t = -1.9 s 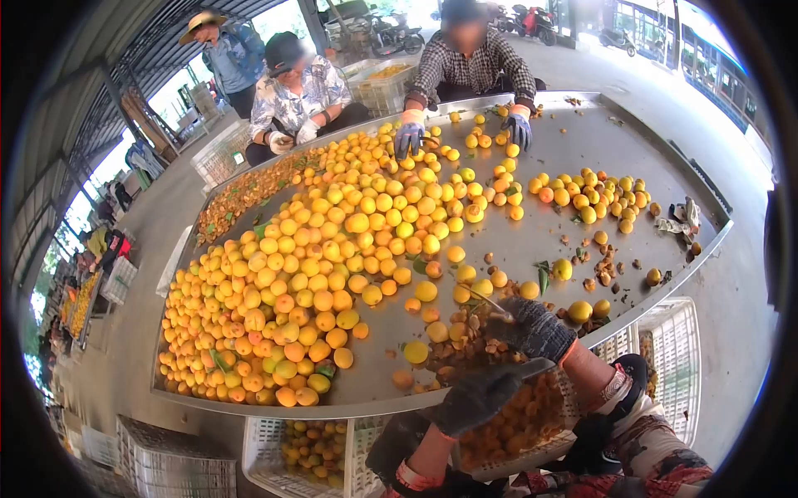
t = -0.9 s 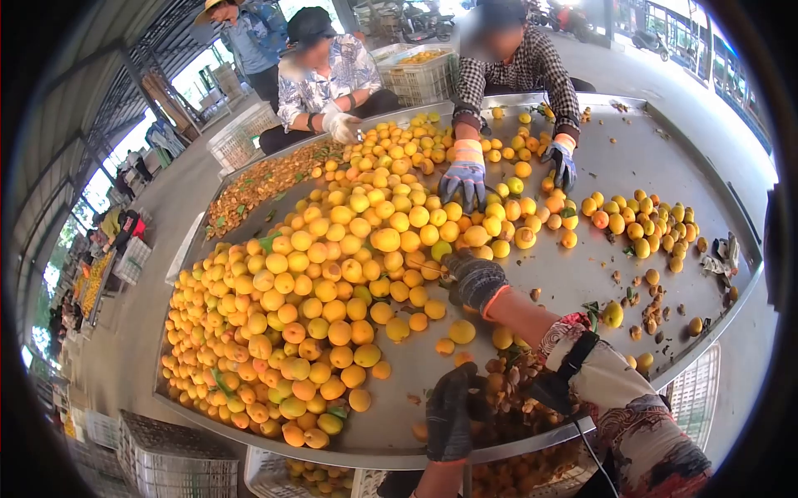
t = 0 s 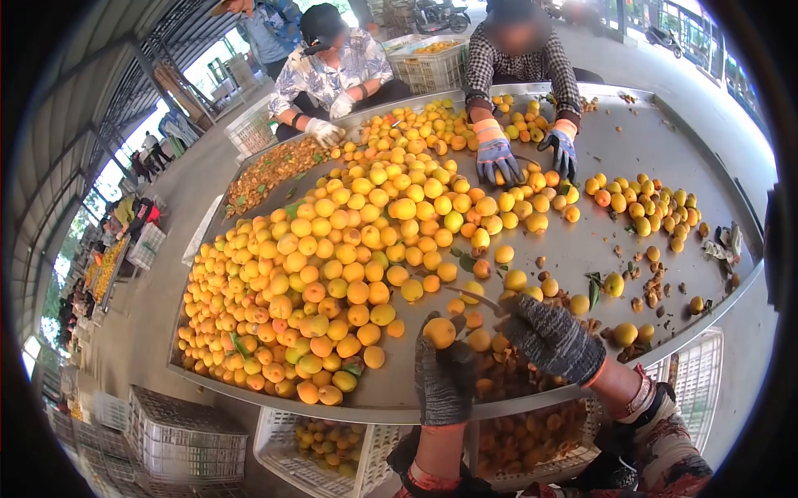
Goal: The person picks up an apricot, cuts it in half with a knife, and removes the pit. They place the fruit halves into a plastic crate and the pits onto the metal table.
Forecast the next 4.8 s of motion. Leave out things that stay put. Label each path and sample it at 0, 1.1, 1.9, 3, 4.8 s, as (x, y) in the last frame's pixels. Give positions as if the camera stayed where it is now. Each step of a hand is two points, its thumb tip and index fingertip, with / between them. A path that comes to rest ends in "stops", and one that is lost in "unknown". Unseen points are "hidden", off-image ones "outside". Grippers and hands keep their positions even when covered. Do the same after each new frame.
curved pitting knife: (489, 304) (460, 345) (462, 349) (464, 349) (586, 361)
yellow-orange apricot: (439, 332) (450, 353) (461, 347) (467, 349) (481, 360)
left hand: (419, 337)/(440, 321) (454, 359)/(456, 342) (445, 349)/(454, 339) (461, 352)/(468, 348) (462, 347)/(486, 339)
right hand: (511, 342)/(507, 311) (487, 385)/(473, 363) (474, 395)/(481, 357) (486, 392)/(477, 374) (573, 377)/(567, 354)

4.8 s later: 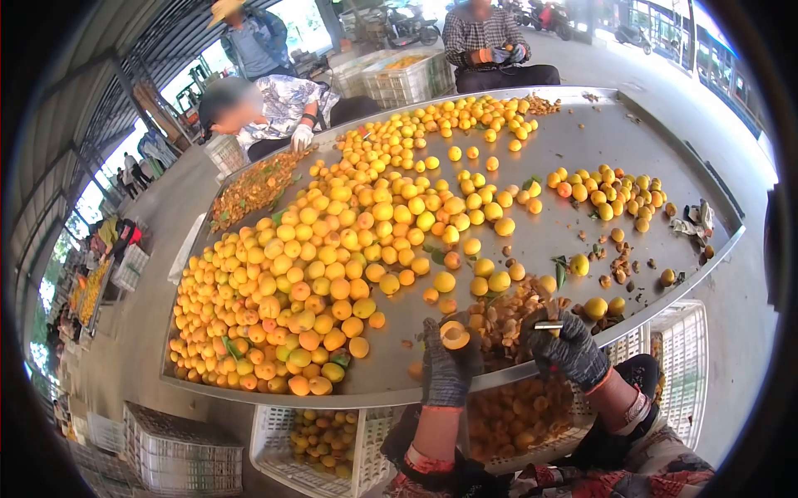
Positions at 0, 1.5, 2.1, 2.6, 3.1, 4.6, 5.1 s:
curved pitting knife: (550, 321) (516, 267) (468, 343) (520, 305) (497, 269) (436, 226) (466, 262)
yellow-orange apricot: (455, 335) (472, 349) (460, 345) (494, 358) hidden hidden hidden
left hand: (436, 324)/(458, 316) (487, 350)/(458, 317) (463, 331)/(465, 323) (491, 348)/(488, 335) (462, 342)/(462, 324) (419, 275)/(416, 281) (401, 284)/(402, 286)
right hand: (539, 336)/(532, 318) (506, 267)/(501, 276) (472, 357)/(462, 333) (511, 329)/(506, 307) (509, 268)/(498, 276) (447, 237)/(429, 225) (487, 275)/(466, 256)

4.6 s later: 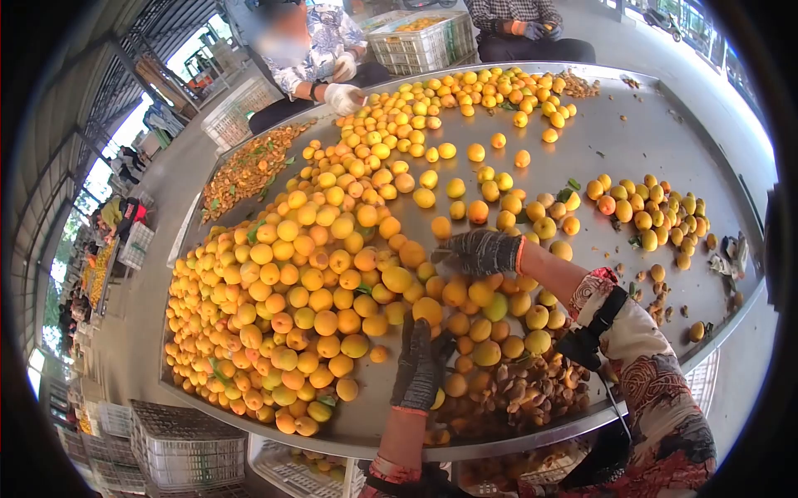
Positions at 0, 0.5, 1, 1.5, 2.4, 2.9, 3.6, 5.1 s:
curved pitting knife: (446, 253) (479, 310) (504, 329) (481, 449) outside (556, 386) (481, 264) (485, 400)
yellow-green apricot: hidden hidden (471, 356) (435, 454) (431, 434) (429, 403) (448, 392) hidden
left hand: (419, 325)/(417, 318) (392, 345)/(397, 334) (430, 394)/(439, 369) (438, 469)/(413, 435) (395, 435)/(404, 407) (404, 399)/(412, 379) (419, 387)/(429, 369) (442, 434)/(420, 378)
right hand: (459, 269)/(437, 250) (502, 331)/(480, 300) (497, 369)/(479, 326) (477, 465)/(471, 433) outside (545, 418)/(544, 390) (476, 282)/(487, 253) (490, 444)/(492, 422)

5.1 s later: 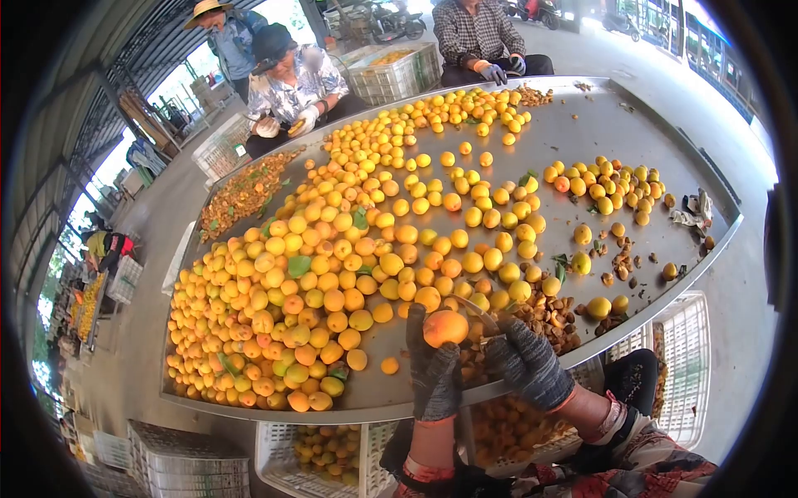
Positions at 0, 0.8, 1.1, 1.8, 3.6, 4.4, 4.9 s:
curved pitting knife: (481, 315) (464, 333) (465, 341) (457, 331) (552, 309) (551, 300) (554, 293)
large red-blushed apricot: (445, 329) (463, 343) (439, 333) (454, 331) (516, 352) (456, 354) (474, 359)
left hand: (452, 346)/(424, 313) (464, 359)/(452, 326) (428, 346)/(439, 322) (445, 341)/(443, 333) (490, 381)/(493, 365) (432, 354)/(449, 328) (448, 344)/(465, 336)
right hand: (496, 357)/(492, 335) (500, 373)/(489, 351) (467, 377)/(459, 360) (481, 366)/(471, 341) (538, 360)/(532, 327) (521, 325)/(510, 315) (500, 307)/(503, 292)

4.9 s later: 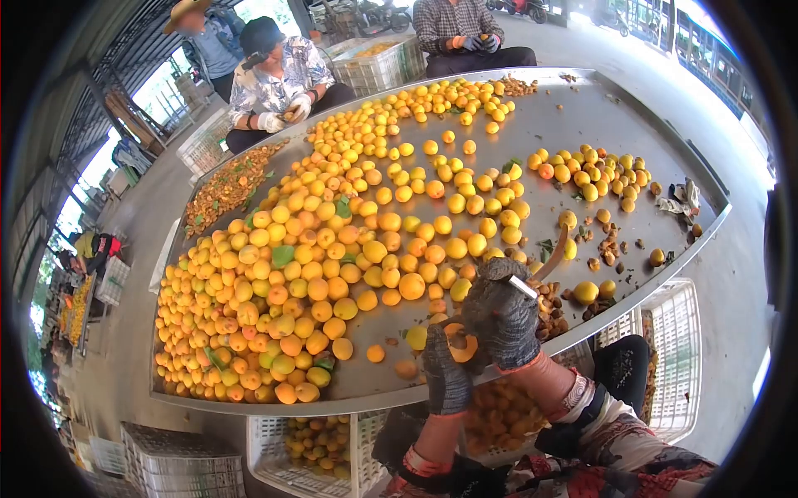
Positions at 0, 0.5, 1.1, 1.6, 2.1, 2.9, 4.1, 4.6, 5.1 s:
curved pitting knife: (539, 274) (511, 244) (477, 308) (444, 251) (344, 229) (380, 329) (408, 349) stops
large red-blushed apricot: (460, 344) (458, 338) (468, 339) (499, 398) hidden hidden hidden hidden hidden
orange apricot: hidden hidden hidden hidden hidden (360, 339) (387, 347) (393, 347) (410, 340)
left hand: (433, 329)/(450, 321) (440, 326)/(444, 319) (459, 335)/(453, 319) (497, 370)/(486, 348) (422, 353)/(420, 339) (348, 356)/(363, 336) (382, 354)/(385, 335) (393, 346)/(397, 337) (392, 343)/(398, 334)
right hand: (484, 289)/(486, 273) (490, 249)/(481, 240) (476, 340)/(472, 322) (440, 271)/(443, 265) (348, 243)/(346, 226) (407, 368)/(397, 342) (427, 384)/(415, 350) (430, 388)/(416, 356) (431, 383)/(417, 361)

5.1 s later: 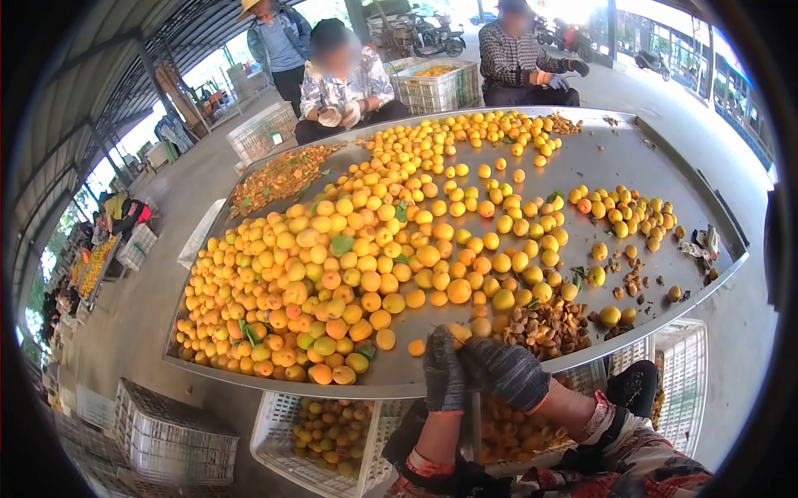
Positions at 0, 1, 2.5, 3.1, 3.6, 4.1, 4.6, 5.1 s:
curved pitting knife: (458, 341) (494, 325) (509, 323) (585, 254) (545, 276) (574, 266) (578, 274) (546, 268)
orange apricot: (458, 334) (486, 342) (481, 332) (485, 339) (487, 347) (489, 330) stops
left hand: (443, 333)/(446, 328) (464, 340)/(473, 336) (486, 338)/(488, 326) (487, 334)/(489, 328) (480, 327)/(477, 324) (480, 319)/(491, 310) (474, 322)/(489, 312) (468, 320)/(483, 314)
right hand: (474, 372)/(465, 349) (484, 367)/(477, 330) (503, 342)/(498, 322) (558, 259)/(550, 246) (503, 299)/(500, 284) (553, 263)/(546, 253) (550, 272)/(545, 264) (530, 261)/(530, 255)

